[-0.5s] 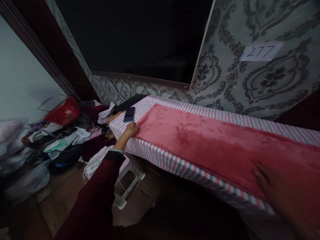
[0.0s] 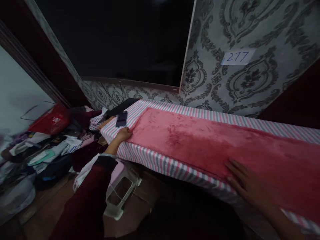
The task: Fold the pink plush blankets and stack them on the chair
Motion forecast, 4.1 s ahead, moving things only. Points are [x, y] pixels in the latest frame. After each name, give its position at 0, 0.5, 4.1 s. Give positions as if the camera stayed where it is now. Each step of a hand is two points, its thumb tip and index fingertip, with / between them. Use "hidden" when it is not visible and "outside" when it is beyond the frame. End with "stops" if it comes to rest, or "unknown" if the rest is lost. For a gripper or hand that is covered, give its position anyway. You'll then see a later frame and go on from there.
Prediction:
pink plush blanket: [235, 152] [240, 152] [193, 131]
left hand: [132, 133]/[131, 132] [145, 113]/[141, 114] [196, 137]/[201, 127]
right hand: [227, 177]/[224, 164] [220, 178]/[217, 162] outside

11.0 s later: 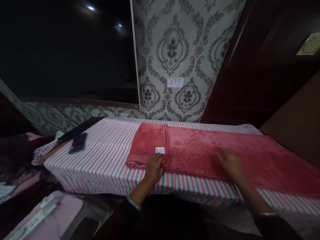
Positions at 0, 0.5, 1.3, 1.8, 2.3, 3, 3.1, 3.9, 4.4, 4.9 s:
pink plush blanket: [210, 153] [203, 150] [203, 156] [205, 157] [207, 155] [204, 154] [205, 153] [205, 154] [207, 154] [210, 153]
left hand: [159, 166]/[166, 158] [163, 168]/[169, 161] [169, 179]/[173, 176] [149, 170]/[146, 168] [145, 172]/[147, 169] [143, 174]/[147, 166] [143, 173]/[147, 167] [139, 130]/[140, 128] [151, 133]/[152, 128] [152, 131]/[152, 127]
right hand: [214, 153]/[213, 149] [163, 139]/[163, 130] [167, 147]/[170, 136] unknown

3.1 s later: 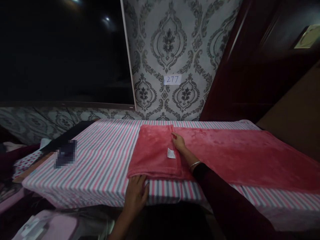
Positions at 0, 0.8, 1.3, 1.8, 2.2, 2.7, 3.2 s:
left hand: [145, 184]/[148, 175] [136, 134]/[137, 131] [149, 135]/[149, 130] [150, 134]/[150, 128] [155, 154]/[156, 143] [144, 150]/[141, 141] [142, 155]/[137, 145]
right hand: [172, 139]/[169, 132] [171, 137]/[171, 128] [174, 138]/[173, 131] [179, 154]/[178, 142] [163, 169]/[164, 153] unknown

